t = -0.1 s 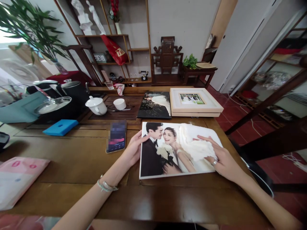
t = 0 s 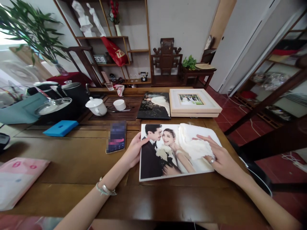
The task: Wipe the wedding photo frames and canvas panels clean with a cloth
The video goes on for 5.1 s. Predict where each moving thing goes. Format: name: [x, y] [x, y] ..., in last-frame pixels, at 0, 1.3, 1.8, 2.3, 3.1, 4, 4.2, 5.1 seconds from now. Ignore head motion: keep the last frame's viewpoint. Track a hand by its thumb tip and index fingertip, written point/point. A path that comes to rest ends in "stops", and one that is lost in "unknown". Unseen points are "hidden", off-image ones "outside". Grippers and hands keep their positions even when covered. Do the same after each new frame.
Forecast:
wedding portrait panel with white back and yellow stand: [176, 150] [173, 141] [145, 148] [169, 149] [172, 144] stops
white cloth: [199, 142] [223, 147] [202, 136] [208, 136] [201, 137] [225, 131] [193, 133] [189, 133]
left hand: [153, 138]/[151, 132] [143, 141]/[149, 140] [121, 139]/[129, 141] [149, 134]/[153, 137] [158, 138]/[151, 133] [157, 142]/[158, 132] [155, 141]/[158, 133] [154, 140]/[158, 132]
right hand: [204, 153]/[194, 141] [202, 147]/[190, 133] [207, 147]/[203, 136] [218, 128]/[210, 130] [211, 131]/[203, 128] [221, 135]/[226, 124] [204, 146]/[195, 130] [188, 143]/[177, 131]

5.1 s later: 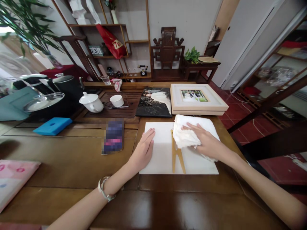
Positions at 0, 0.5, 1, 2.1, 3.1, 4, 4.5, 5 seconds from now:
white cloth: [193, 134] [190, 156] [179, 162] [174, 157] [179, 128] [175, 142] [179, 131] [195, 166]
right hand: [192, 144]/[179, 131] [195, 168]/[174, 148] [189, 183]/[164, 163] [162, 177]/[156, 156] [177, 130]/[174, 128] [183, 163]/[165, 146] [182, 141]/[170, 128] [206, 186]/[180, 163]

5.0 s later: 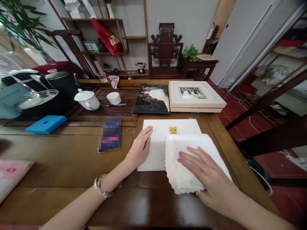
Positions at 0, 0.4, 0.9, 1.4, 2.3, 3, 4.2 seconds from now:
white cloth: [193, 162] [195, 125] [202, 147] [201, 170] [171, 132] [177, 127] [183, 123]
left hand: [151, 137]/[154, 130] [150, 138]/[155, 129] [152, 138]/[155, 130] [151, 137]/[155, 129] [149, 137]/[156, 130] [152, 141]/[156, 129] [154, 143]/[156, 130]
right hand: [204, 182]/[178, 159] [198, 137]/[186, 123] [213, 159]/[192, 142] [214, 180]/[189, 161] [166, 143]/[161, 137] [178, 138]/[167, 128] [182, 120]/[180, 123]

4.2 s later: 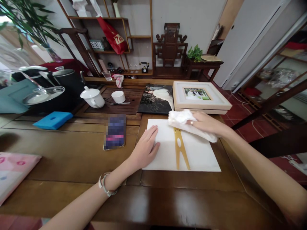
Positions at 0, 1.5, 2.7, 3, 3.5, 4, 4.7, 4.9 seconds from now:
white cloth: [188, 123] [199, 136] [198, 134] [199, 157] [190, 151] [185, 127] [185, 127] [187, 135]
right hand: [187, 121]/[185, 124] [209, 150]/[189, 132] [194, 149]/[182, 131] [205, 177]/[183, 150] [191, 168]/[175, 144] [183, 131]/[176, 121] [187, 138]/[175, 122] [190, 154]/[174, 134]

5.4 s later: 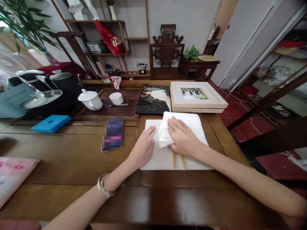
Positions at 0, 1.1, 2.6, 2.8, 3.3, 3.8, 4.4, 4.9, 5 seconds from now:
white cloth: [180, 130] [155, 123] [196, 129] [200, 152] [190, 126] [188, 144] [179, 165] [177, 154] [174, 175]
right hand: [174, 144]/[168, 127] [151, 119]/[156, 121] [192, 133]/[186, 127] [201, 169]/[185, 147] [187, 133]/[177, 126] [194, 157]/[176, 139] [196, 184]/[165, 161] [166, 177]/[158, 150] [165, 198]/[155, 164]

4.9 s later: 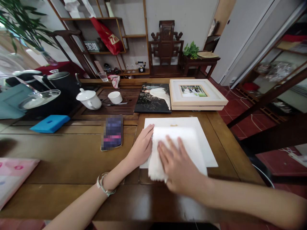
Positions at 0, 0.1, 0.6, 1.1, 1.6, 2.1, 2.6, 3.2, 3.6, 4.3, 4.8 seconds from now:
white cloth: [176, 152] [173, 173] [185, 125] [188, 150] [204, 161] [193, 126] [198, 149] [186, 161] [185, 127] [178, 127] [178, 148]
right hand: [165, 175]/[156, 148] [164, 196]/[154, 162] [182, 132]/[173, 123] [198, 164]/[175, 146] [221, 178]/[190, 154] [193, 135]/[182, 122] [201, 167]/[183, 144] [192, 179]/[173, 154] [186, 129]/[177, 126] [175, 134]/[169, 125] [166, 164]/[161, 144]

